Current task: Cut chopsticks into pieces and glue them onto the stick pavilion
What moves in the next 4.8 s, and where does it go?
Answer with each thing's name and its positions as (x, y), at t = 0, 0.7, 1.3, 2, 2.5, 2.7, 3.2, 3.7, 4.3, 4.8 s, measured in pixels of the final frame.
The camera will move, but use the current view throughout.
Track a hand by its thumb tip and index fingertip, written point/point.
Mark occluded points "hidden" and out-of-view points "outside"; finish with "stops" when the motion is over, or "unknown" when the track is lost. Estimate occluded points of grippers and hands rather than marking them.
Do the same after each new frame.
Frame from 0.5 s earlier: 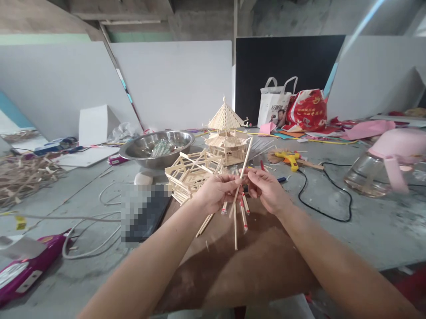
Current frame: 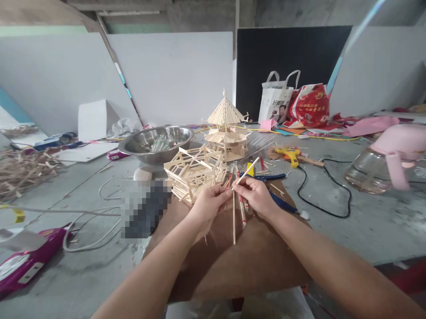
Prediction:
bare wooden chopstick: (236, 182) (234, 184) (234, 183) (233, 185) (244, 189) (231, 178) (224, 176) (233, 180) stops
blue pipe cutter: (272, 191) (263, 184) (278, 151) (270, 158) (282, 160) (290, 159) (248, 181) (240, 191) stops
left hand: (236, 191)/(232, 200) (230, 193)/(228, 200) (230, 193)/(229, 200) (229, 193)/(227, 198) (238, 198)/(237, 203) (227, 189)/(226, 196) (222, 186)/(220, 193) (228, 193)/(228, 197) stops
right hand: (234, 187)/(233, 189) (265, 197)/(270, 195) (277, 169)/(284, 175) (267, 174)/(263, 176) (272, 185)/(255, 175) (272, 178)/(267, 172) (256, 196)/(251, 176) (251, 207)/(243, 185) stops

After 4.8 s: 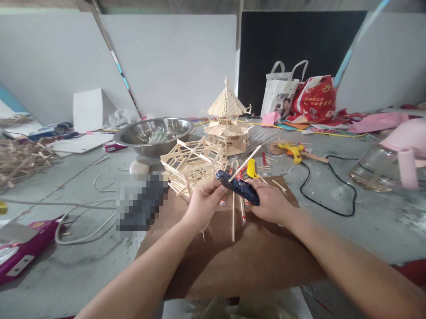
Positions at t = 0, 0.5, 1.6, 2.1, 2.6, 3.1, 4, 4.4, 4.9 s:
left hand: (228, 189)/(228, 194) (231, 188)/(230, 198) (232, 190)/(229, 197) (233, 186)/(233, 193) (233, 190)/(233, 198) (231, 190)/(232, 199) (231, 190)/(232, 199) (231, 191)/(233, 199) (236, 185)/(236, 194)
right hand: (251, 203)/(243, 183) (244, 196)/(246, 182) (246, 196)/(244, 186) (246, 195)/(249, 189) (246, 198)/(244, 185) (248, 198)/(249, 193) (248, 198)/(244, 188) (248, 199)/(248, 195) (247, 196)/(251, 192)

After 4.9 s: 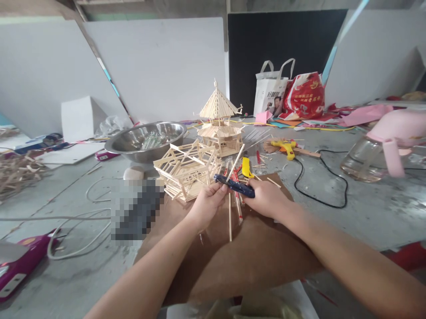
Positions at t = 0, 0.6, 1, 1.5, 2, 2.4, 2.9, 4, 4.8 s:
bare wooden chopstick: (229, 176) (226, 193) (225, 196) (221, 200) (221, 191) (209, 170) (177, 148) (174, 150) (175, 151)
blue pipe cutter: (238, 187) (237, 188) (237, 189) (245, 180) (252, 186) stops
left hand: (230, 186)/(231, 195) (234, 193)/(236, 198) (231, 192)/(234, 198) (226, 188)/(230, 191) (223, 187)/(228, 188) (211, 182)/(214, 179) (170, 160)/(171, 158) (178, 160)/(179, 164) (177, 161)/(176, 167)
right hand: (243, 196)/(246, 192) (238, 182)/(253, 203) (236, 180)/(252, 202) (248, 178)/(260, 186) (230, 178)/(226, 174) (212, 155)/(213, 157) (175, 129)/(175, 133) (171, 136)/(168, 140) (231, 147)/(231, 149)

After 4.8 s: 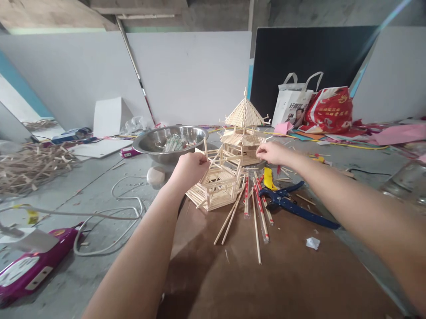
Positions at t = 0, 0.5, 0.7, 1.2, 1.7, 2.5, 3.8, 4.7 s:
bare wooden chopstick: (206, 155) (207, 154) (207, 154) (208, 153) (210, 149) (233, 158) (261, 128) (247, 135)
left hand: (207, 165)/(205, 171) (207, 166)/(205, 171) (207, 166)/(205, 172) (208, 165)/(207, 170) (210, 160)/(209, 163) (227, 166)/(223, 169) (228, 164)/(228, 165) (226, 165)/(227, 167)
right hand: (258, 156)/(257, 157) (252, 152)/(251, 154) (254, 152)/(252, 152) (245, 152)/(243, 152) (244, 155)/(241, 156) (237, 161)/(235, 161) (266, 127)/(262, 126) (251, 131)/(249, 135)

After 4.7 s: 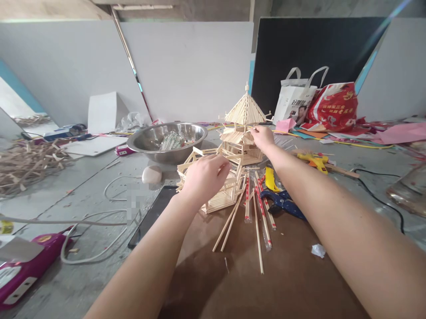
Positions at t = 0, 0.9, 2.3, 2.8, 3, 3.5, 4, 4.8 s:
bare wooden chopstick: (248, 133) (266, 125) (269, 176) (269, 160) (265, 159) (261, 153) (262, 149) (270, 148)
left hand: (226, 166)/(227, 168) (240, 166)/(244, 162) (272, 183)/(272, 191) (270, 170)/(272, 172) (268, 164)/(269, 164) (265, 159)/(265, 163) (266, 158)/(266, 163) (273, 159)/(273, 165)
right hand: (252, 129)/(250, 133) (274, 118)/(271, 127) (257, 151)/(258, 148) (254, 136)/(260, 137) (257, 134)/(264, 134) (259, 137)/(265, 140) (256, 141)/(261, 144) (261, 150)/(261, 150)

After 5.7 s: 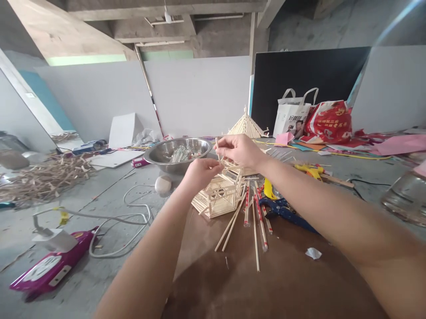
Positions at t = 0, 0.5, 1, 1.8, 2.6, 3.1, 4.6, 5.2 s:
bare wooden chopstick: (218, 154) (207, 160) (210, 166) stops
left hand: (224, 168)/(222, 174) (211, 172)/(208, 179) stops
right hand: (217, 152)/(215, 152) (209, 160)/(207, 159) (247, 224)/(242, 226) (250, 239)/(248, 246) stops

